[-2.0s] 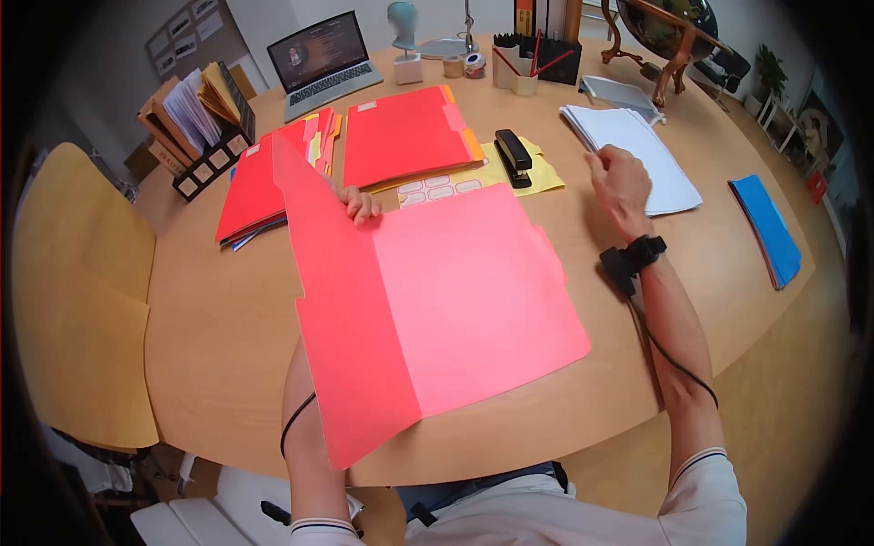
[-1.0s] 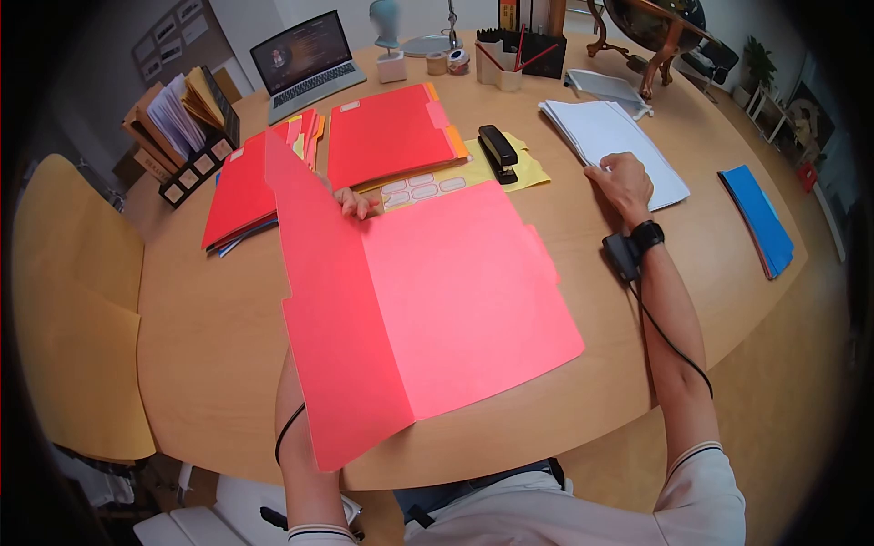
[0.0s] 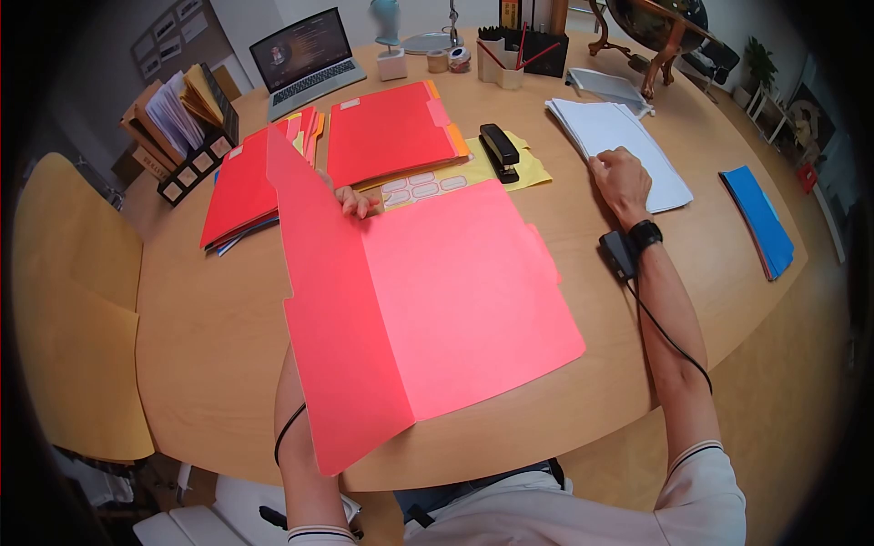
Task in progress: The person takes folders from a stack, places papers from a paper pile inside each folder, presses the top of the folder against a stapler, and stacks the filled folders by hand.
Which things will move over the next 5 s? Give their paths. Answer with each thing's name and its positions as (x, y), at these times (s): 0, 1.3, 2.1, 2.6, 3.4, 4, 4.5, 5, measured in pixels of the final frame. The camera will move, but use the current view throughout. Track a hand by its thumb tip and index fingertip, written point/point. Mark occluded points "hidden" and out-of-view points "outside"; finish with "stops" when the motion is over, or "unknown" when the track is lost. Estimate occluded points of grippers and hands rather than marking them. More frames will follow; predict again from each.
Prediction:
red file folder: (430, 307) (412, 321) (370, 333) (422, 287) (476, 293) (482, 297) (501, 330) (506, 327)
white paper sheet: (620, 147) (491, 194) (455, 256) (489, 266) (424, 193) (448, 185) (474, 212) (474, 215)
left hand: (330, 207)/(333, 218) (333, 197)/(341, 212) (328, 204)/(335, 220) (331, 171)/(356, 210) (415, 243)/(382, 215) (422, 220)/(422, 195) (461, 241)/(472, 221) (456, 247)/(468, 216)
right hand: (597, 162)/(600, 163) (549, 115)/(544, 135) (507, 216)/(529, 226) (518, 247)/(544, 257) (524, 244)/(530, 250) (507, 202)/(519, 216) (498, 201)/(505, 221) (499, 211)/(498, 204)

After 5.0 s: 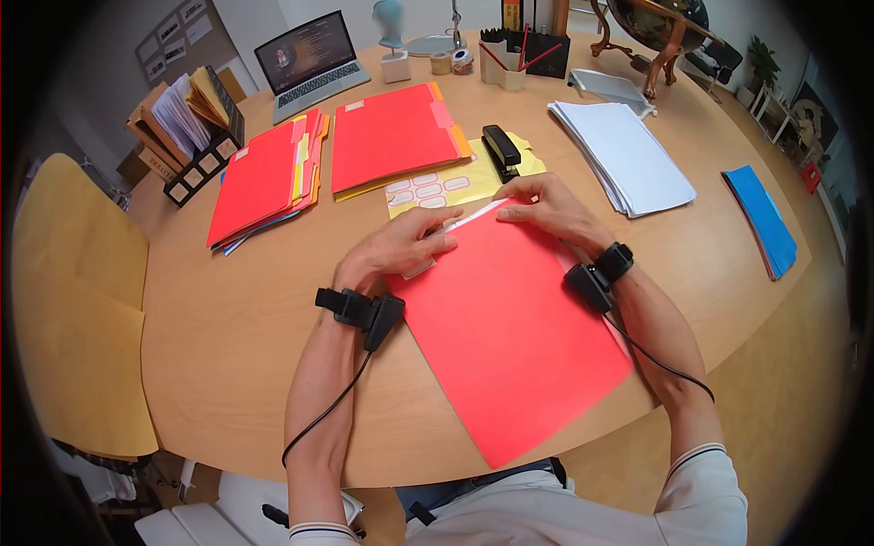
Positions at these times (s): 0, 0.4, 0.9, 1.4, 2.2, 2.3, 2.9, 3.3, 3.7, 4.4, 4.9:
red file folder: (508, 325) (509, 324) (486, 284) (491, 281) (483, 277) (482, 279) (490, 317) (437, 188) (443, 140) (253, 189) (259, 183)
white paper sheet: (475, 214) (475, 215) (461, 182) (461, 185) (462, 198) (462, 199) (462, 209) hidden hidden hidden hidden
left hand: (458, 246)/(470, 216) (455, 258)/(471, 219) (407, 208)/(399, 195) (407, 210)/(398, 209) (391, 201)/(388, 202) (392, 201)/(388, 202) (407, 240)/(402, 239) (312, 175)/(386, 179) (431, 223)/(437, 228) (278, 192)/(291, 195) (341, 190)/(332, 174)
right hand: (501, 210)/(500, 204) (507, 204)/(508, 204) (533, 196)/(532, 172) (533, 195)/(524, 154) (523, 187)/(525, 146) (524, 189)/(528, 153) (526, 219)/(542, 223) (557, 152)/(552, 162) (566, 147)/(554, 147) (553, 151)/(535, 150) (547, 156)/(530, 157)

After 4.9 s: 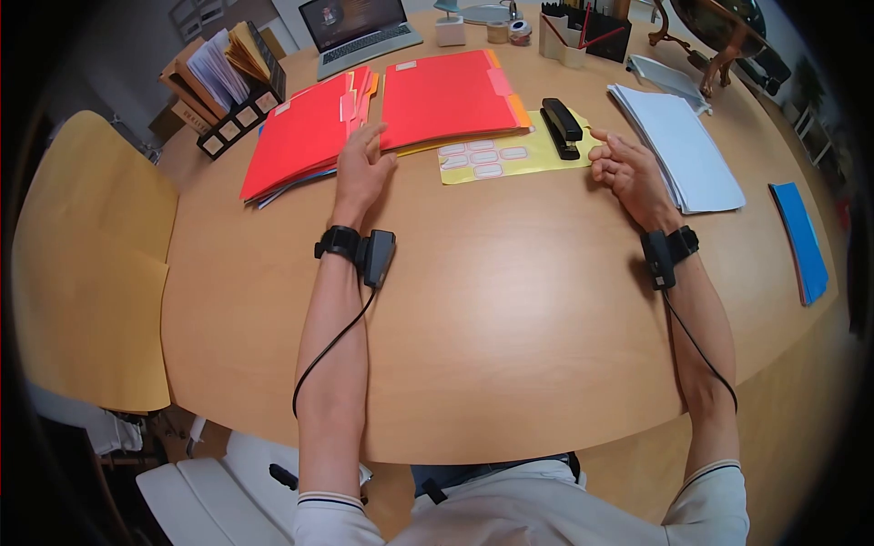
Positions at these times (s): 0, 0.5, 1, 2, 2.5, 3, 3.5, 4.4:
red file folder: (442, 97) (433, 93) (435, 97) (519, 231) (516, 233) (466, 262) (464, 268) (460, 266)
left hand: (390, 148)/(381, 131) (372, 146)/(370, 136) (380, 142)/(378, 126) (428, 130)/(429, 134) (415, 129)/(429, 136) (343, 153)/(356, 156) (350, 156)/(359, 165) (374, 64)/(381, 76)
right hand: (612, 136)/(593, 136) (610, 138)/(592, 140) (609, 135)/(591, 143) (584, 176)/(569, 176) (574, 174)/(565, 181) (576, 185)/(586, 206) (661, 154)/(675, 159) (678, 144)/(680, 147)

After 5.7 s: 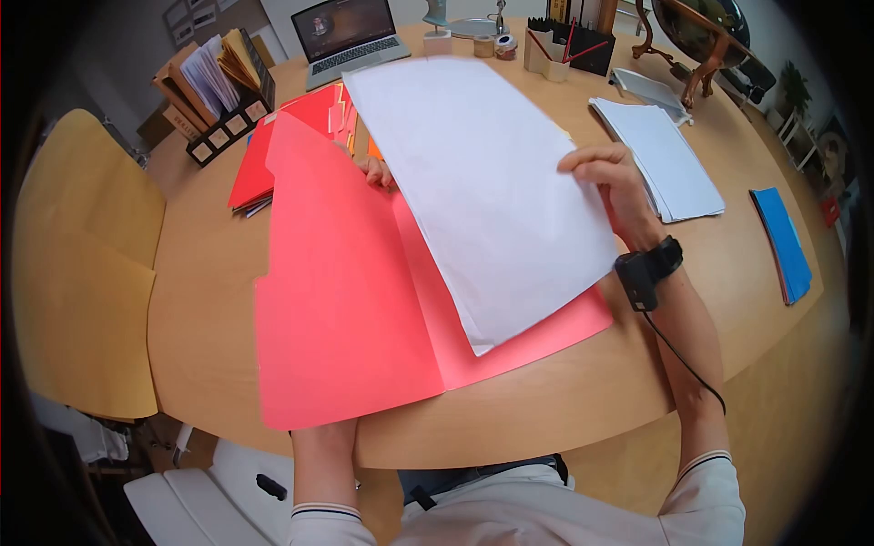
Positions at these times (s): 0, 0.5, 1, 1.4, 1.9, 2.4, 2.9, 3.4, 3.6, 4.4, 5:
red file folder: (376, 293) (379, 294) (506, 263) (507, 273) (505, 270) (525, 272) (516, 265) (513, 263) (512, 263) (524, 268) (508, 126)
white paper sheet: (485, 198) (496, 263) (494, 225) (492, 193) (489, 152) hidden hidden hidden hidden hidden hidden
left hand: (340, 269)/(358, 280) (340, 319)/(357, 334) (443, 192)/(409, 189) (440, 212)/(399, 204) (453, 198)/(441, 191) (449, 186)/(436, 172) (432, 184)/(428, 172) (431, 175)/(426, 176) (435, 176)/(431, 178) (440, 187)/(439, 173) (426, 151)/(453, 180)
right hand: (587, 178)/(566, 169) (563, 243)/(547, 238) (566, 255)/(553, 253) (570, 250)/(566, 252) (565, 183)/(564, 194) (569, 191)/(580, 193) (558, 182)/(561, 141) (557, 182)/(570, 143) (560, 179)/(574, 165) (582, 178)/(588, 189) (611, 147)/(602, 144)

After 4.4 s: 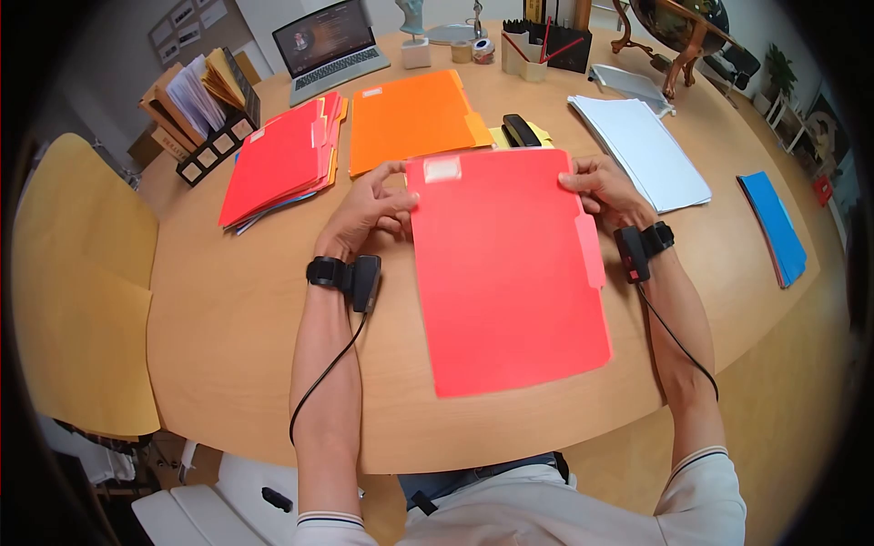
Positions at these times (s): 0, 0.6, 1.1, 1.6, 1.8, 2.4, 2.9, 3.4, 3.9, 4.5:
red file folder: (508, 270) (485, 130) (307, 96) (275, 161) stops
orange file folder: (411, 116) (411, 116) (411, 116) (411, 116) (411, 116) (415, 118) (407, 116) (493, 154) (502, 150) (483, 228)
left hand: (418, 196)/(418, 182) (401, 162)/(432, 188) (313, 150)/(338, 156) (272, 172)/(289, 188) (344, 169)/(342, 172) (364, 169)/(358, 163) (338, 157)/(335, 146) (431, 217)/(432, 175) (436, 236)/(442, 198) (390, 160)/(382, 147)
right hand: (560, 177)/(567, 187) (589, 143)/(580, 142) (585, 135)/(560, 137) (581, 138)/(557, 141) (579, 139)/(557, 143) (607, 126)/(557, 144) (607, 126)/(556, 144) (588, 134)/(555, 143) (586, 139)/(555, 138) (556, 182)/(563, 197)

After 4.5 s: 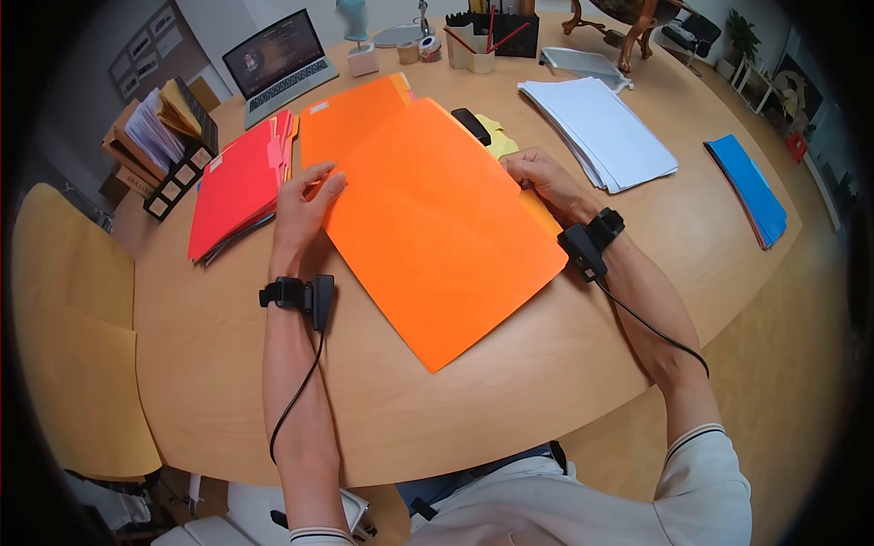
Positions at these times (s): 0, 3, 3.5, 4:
orange file folder: (440, 229) (350, 307) (325, 326) (313, 324)
white paper sheet: (601, 131) (419, 155) (405, 272) (424, 268)
left hand: (336, 175)/(329, 162) (296, 44)/(300, 54) (297, 24)/(299, 33) (313, 185)/(321, 204)
right hand: (505, 173)/(514, 188) (490, 121)/(472, 121) (461, 223)/(495, 234) (465, 215)/(487, 221)

